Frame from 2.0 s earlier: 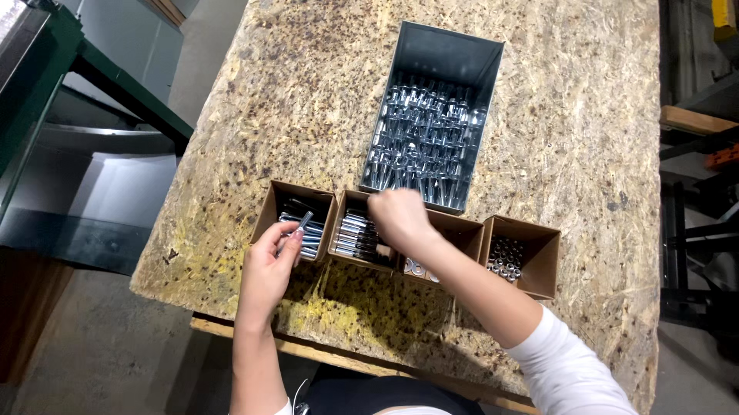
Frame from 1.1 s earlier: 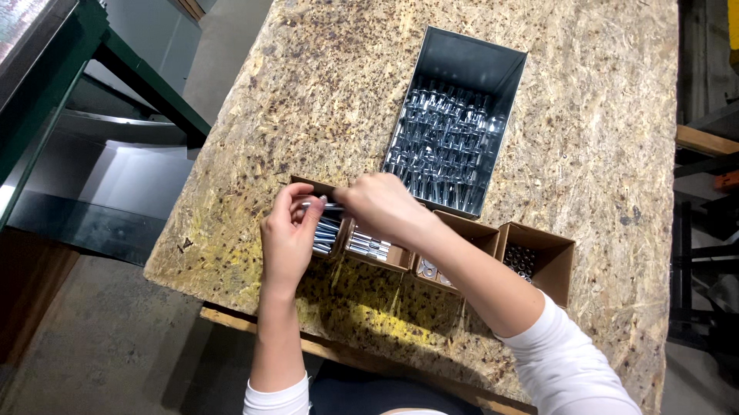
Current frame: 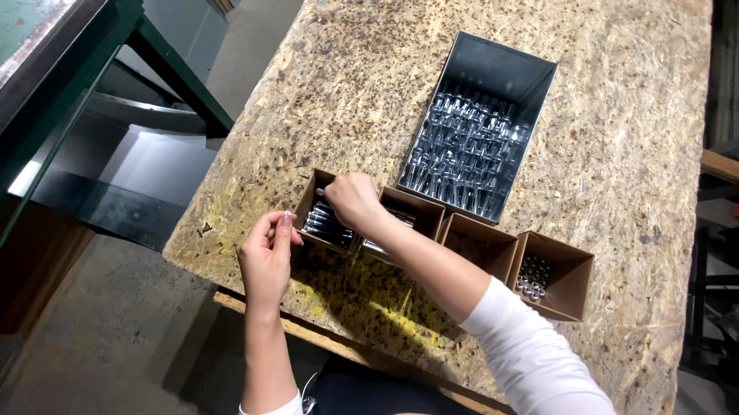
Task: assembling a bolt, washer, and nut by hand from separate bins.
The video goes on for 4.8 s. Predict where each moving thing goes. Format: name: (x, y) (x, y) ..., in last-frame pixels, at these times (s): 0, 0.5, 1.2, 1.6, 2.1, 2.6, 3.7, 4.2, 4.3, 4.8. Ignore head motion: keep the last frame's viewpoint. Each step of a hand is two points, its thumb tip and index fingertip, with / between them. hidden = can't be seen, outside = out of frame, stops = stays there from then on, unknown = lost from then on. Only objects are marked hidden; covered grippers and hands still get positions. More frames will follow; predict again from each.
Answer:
silver bolt: hidden hidden hidden (488, 189) (517, 275) (511, 290) (468, 271) (478, 266) (481, 269) (489, 273)
silver hex nut: hidden hidden hidden hidden (534, 279) (523, 286) (483, 269) (492, 266) (495, 269) (506, 275)
left hand: (284, 217)/(294, 218) (302, 214)/(311, 217) (414, 237)/(420, 239) (454, 231)/(456, 217) (525, 288)/(519, 269) (524, 308)/(518, 283) (478, 287)/(475, 264) (484, 280)/(481, 260) (488, 282)/(486, 261) (498, 286)/(494, 265)
right hand: (341, 199)/(343, 200) (355, 195)/(352, 196) (477, 183)/(475, 181) (504, 181)/(515, 175) (534, 265)/(530, 262) (530, 280)/(528, 279) (489, 269)/(488, 260) (496, 270)/(493, 260) (500, 269)/(496, 261) (507, 274)/(505, 266)

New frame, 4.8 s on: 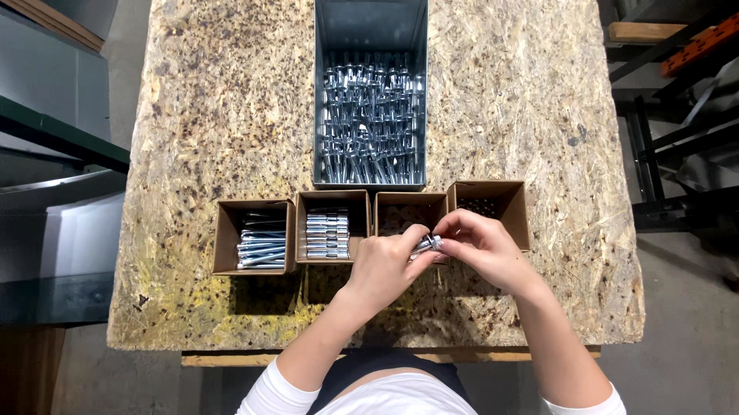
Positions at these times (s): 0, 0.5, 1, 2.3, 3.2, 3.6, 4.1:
silver bolt: (423, 246) (426, 242) (422, 243) (405, 236) (408, 229) (392, 231) (332, 231)
flat metal washer: (432, 242) (437, 239) (430, 240) (415, 231) (416, 224) (398, 225) hidden
left hand: (435, 256)/(426, 235) (439, 253)/(431, 235) (441, 253)/(435, 237) (423, 241)/(418, 229) (420, 237)/(412, 219) (402, 238)/(399, 215) (342, 237)/(337, 230)
right hand: (439, 241)/(435, 234) (446, 238)/(436, 227) (476, 227)/(465, 216) (469, 244)/(477, 234) (432, 219)/(431, 205) (398, 230)/(394, 205) (419, 233)/(411, 227)

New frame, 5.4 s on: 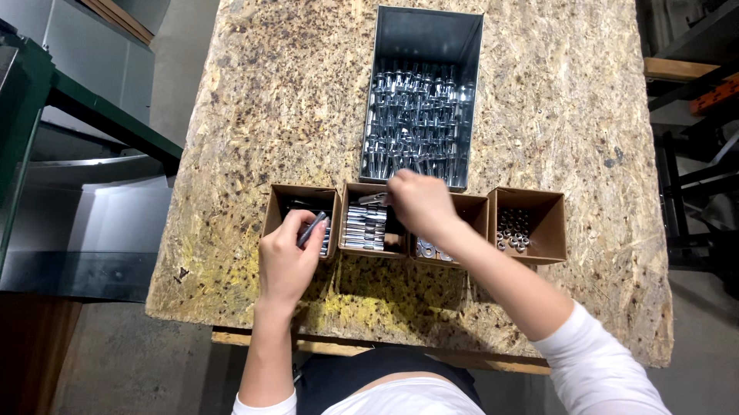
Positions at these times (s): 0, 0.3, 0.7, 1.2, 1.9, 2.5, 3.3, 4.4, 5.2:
silver bolt: (312, 228) (314, 229) (316, 218) (267, 231) hidden hidden hidden hidden hidden
silver bolt: hidden hidden hidden hidden hidden hidden (446, 145) (455, 242) (453, 241)
left hand: (325, 226)/(319, 226) (325, 225)/(319, 225) (314, 223)/(315, 214) (281, 227)/(263, 216) (239, 224)/(242, 213) (307, 221)/(310, 215) (397, 236)/(402, 231) (470, 250)/(461, 245) (463, 249)/(456, 245)
right hand: (393, 198)/(395, 197) (380, 199)/(376, 198) (356, 192)/(350, 184) (289, 224)/(282, 224) (310, 213)/(308, 214) (406, 158)/(406, 149) (437, 157)/(445, 147) (475, 229)/(470, 215) (477, 237)/(471, 218)

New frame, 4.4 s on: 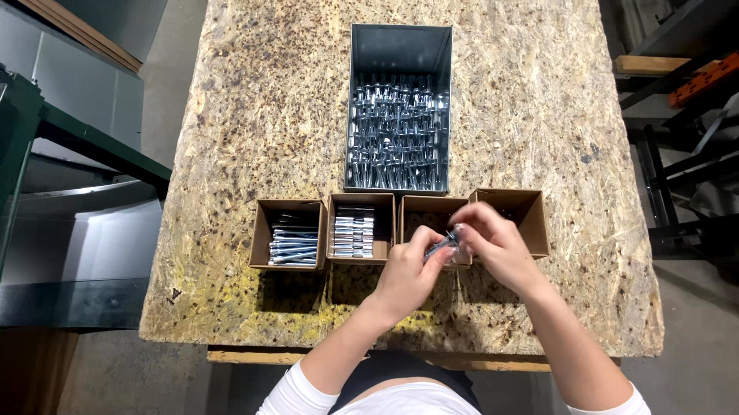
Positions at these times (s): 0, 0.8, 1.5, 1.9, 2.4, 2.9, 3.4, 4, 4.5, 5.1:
silver bolt: (438, 246) (435, 245) (434, 244) (434, 242) (432, 244) (441, 253) (450, 244) (422, 237) (415, 230) (412, 225)
flat metal washer: (450, 239) (449, 238) (449, 237) (449, 235) (446, 237) (451, 243) (455, 240) (425, 235) (418, 228) (414, 223)
left hand: (451, 253)/(443, 248) (445, 252)/(439, 248) (446, 250)/(439, 248) (445, 247)/(439, 246) (444, 246)/(439, 246) (437, 240)/(449, 254) (445, 236)/(449, 253) (416, 233)/(420, 247) (409, 229)/(416, 241) (404, 223)/(411, 236)
right hand: (456, 231)/(450, 218) (457, 240)/(450, 221) (460, 236)/(451, 228) (456, 236)/(449, 222) (456, 232)/(451, 223) (460, 239)/(455, 235) (466, 236)/(463, 222) (497, 223)/(489, 218) (484, 258)/(483, 254) (474, 242)/(474, 245)

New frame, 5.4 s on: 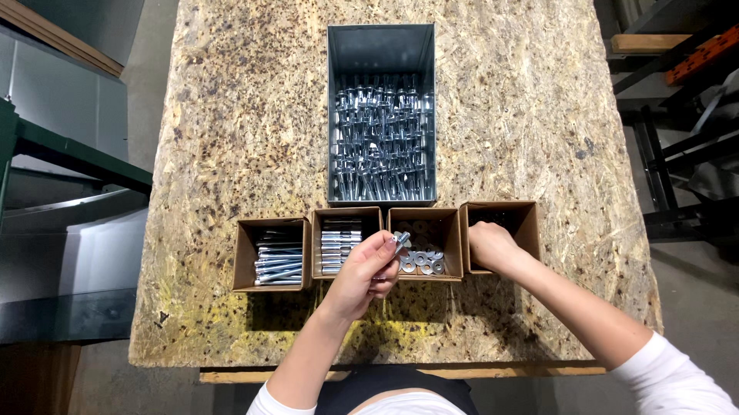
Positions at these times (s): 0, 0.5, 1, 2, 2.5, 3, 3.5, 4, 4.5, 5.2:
silver bolt: (400, 242) (415, 252) (383, 243) (315, 255) (299, 256) (274, 245) (251, 248) hidden hidden hidden
flat metal washer: (402, 240) (423, 246) hidden hidden hidden hidden hidden hidden hidden hidden
silver metal sleeve: hidden hidden (380, 245) (323, 255) (345, 225) hidden hidden hidden hidden hidden
left hand: (391, 240)/(400, 253) (414, 253)/(415, 257) (383, 246)/(388, 251) (324, 262)/(332, 249) (303, 266)/(311, 254) (269, 250)/(283, 244) (253, 256)/(250, 248) (284, 261)/(285, 258) (271, 247)/(283, 244) (309, 227)/(317, 220)
right hand: (469, 245)/(468, 248) (438, 249)/(423, 220) (423, 247)/(414, 233) (332, 260)/(337, 258) (377, 215)/(373, 217) (358, 226)/(355, 225) (354, 211)/(357, 212) (374, 242)/(377, 243) (378, 238)/(378, 241) (455, 182)/(455, 182)

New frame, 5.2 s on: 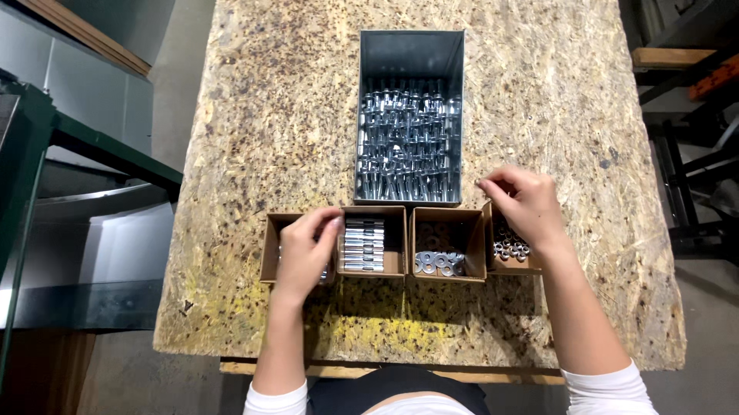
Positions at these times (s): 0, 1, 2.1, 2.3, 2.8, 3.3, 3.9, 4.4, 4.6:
bolt with sleeve, washer and nut: hidden hidden (472, 292) (470, 295) (469, 296) (472, 295) (470, 289) (475, 283) (481, 280)
left hand: (337, 223)/(345, 217) (403, 222)/(406, 219) (483, 303)/(478, 284) (478, 307)/(474, 286) (471, 305)/(466, 293) (472, 303)/(468, 294) (474, 298)/(471, 287) (478, 292)/(474, 283) (484, 291)/(481, 286)
right hand: (481, 186)/(481, 186) (428, 174)/(435, 164) (487, 286)/(482, 282) (485, 296)/(483, 282) (486, 294)/(482, 284) (489, 295)/(482, 284) (486, 282)/(485, 279) (491, 281)/(486, 270) (499, 277)/(492, 269)

